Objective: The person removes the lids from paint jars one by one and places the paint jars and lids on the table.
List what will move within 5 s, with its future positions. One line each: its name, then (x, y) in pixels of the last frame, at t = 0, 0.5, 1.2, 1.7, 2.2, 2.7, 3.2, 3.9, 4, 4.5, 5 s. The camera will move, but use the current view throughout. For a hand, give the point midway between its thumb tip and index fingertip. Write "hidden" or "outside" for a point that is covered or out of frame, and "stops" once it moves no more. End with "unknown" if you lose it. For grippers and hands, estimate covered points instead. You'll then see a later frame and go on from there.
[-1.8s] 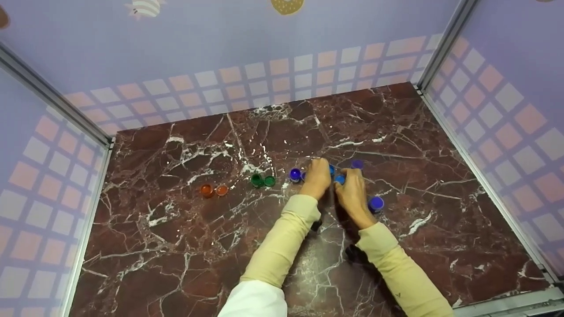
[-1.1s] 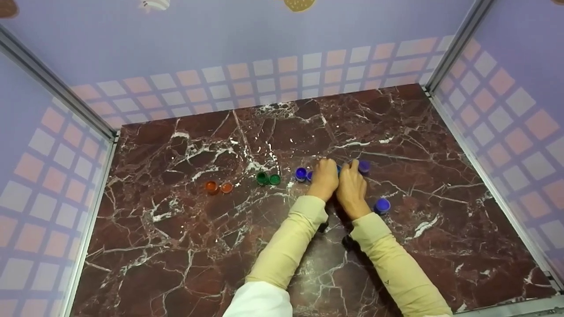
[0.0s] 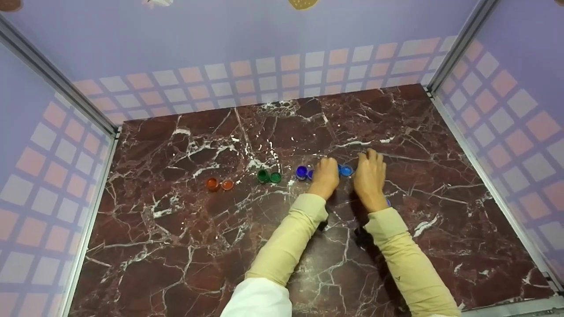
dark purple paint jar: hidden hidden hidden hidden (332, 215) (318, 230) (301, 243) (298, 247) (297, 246) (296, 248) hidden
purple jar lid: hidden hidden hidden hidden (332, 213) (318, 228) (301, 240) (298, 244) (298, 244) (296, 246) hidden
left hand: (330, 166) (329, 167) (330, 166) (325, 178) (314, 209) (302, 233) (297, 241) (296, 243) stops
right hand: (357, 158) (356, 167) (347, 196) (339, 204) (330, 213) (313, 225) (301, 236) (298, 242) (297, 242) (296, 244) (298, 250)

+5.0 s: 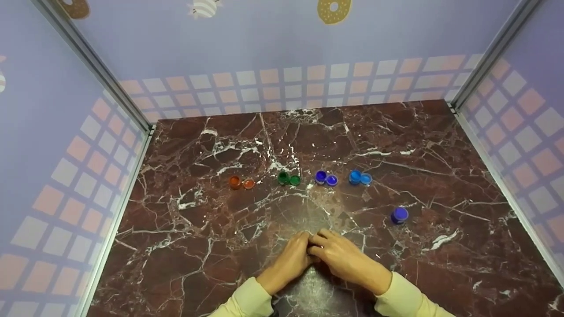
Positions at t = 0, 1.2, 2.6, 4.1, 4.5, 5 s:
right hand: (313, 251) (312, 239) (309, 249) (311, 245) (313, 250) (314, 230)

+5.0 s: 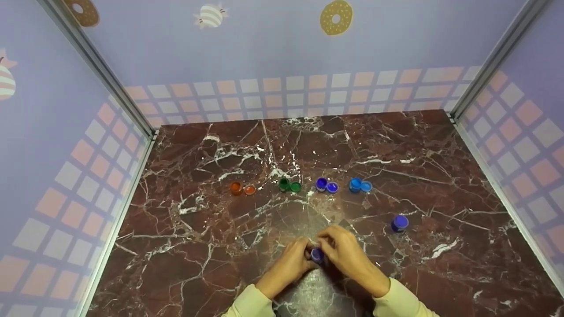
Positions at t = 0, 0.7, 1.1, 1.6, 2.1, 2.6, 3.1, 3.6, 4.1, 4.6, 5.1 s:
right hand: (315, 236) (310, 245) (310, 249) (309, 257) (310, 252) (319, 228) (311, 240) (310, 247) (307, 249) (307, 254) (310, 257)

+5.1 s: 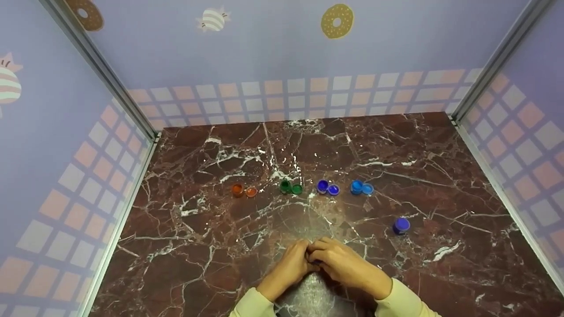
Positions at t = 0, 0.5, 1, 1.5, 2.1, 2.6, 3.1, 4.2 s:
right hand: (311, 260) (324, 234) (312, 248) (313, 251) (313, 254) (313, 257) (315, 258) (310, 254)

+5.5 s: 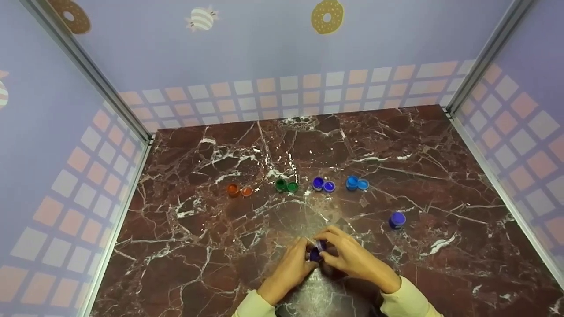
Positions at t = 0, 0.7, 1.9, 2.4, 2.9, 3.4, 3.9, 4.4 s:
dark purple paint jar: (315, 254) (315, 254) (255, 240) (229, 219) (212, 203) (208, 194) (208, 191) (202, 193)
purple jar lid: (321, 246) (328, 239) (304, 246) (297, 247) (292, 248) (287, 248) (274, 245) (250, 227)
left hand: (312, 252) (314, 250) (254, 236) (230, 216) (213, 201) (209, 192) (207, 189) (202, 190)
right hand: (314, 242) (320, 235) (297, 244) (290, 247) (286, 248) (281, 248) (267, 245) (244, 226)

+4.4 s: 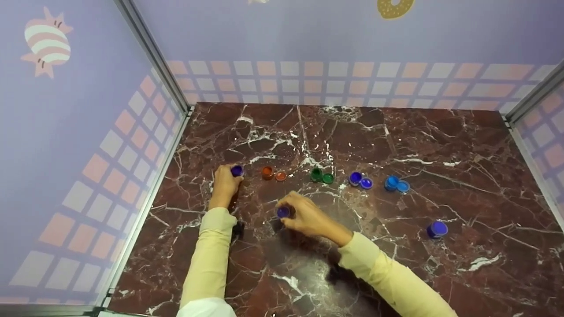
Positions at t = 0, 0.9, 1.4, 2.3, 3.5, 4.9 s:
purple jar lid: (283, 212) (244, 180) hidden hidden (247, 175) (247, 175)
right hand: (277, 210) (244, 178) (244, 172) (244, 170) (321, 197) (436, 212)

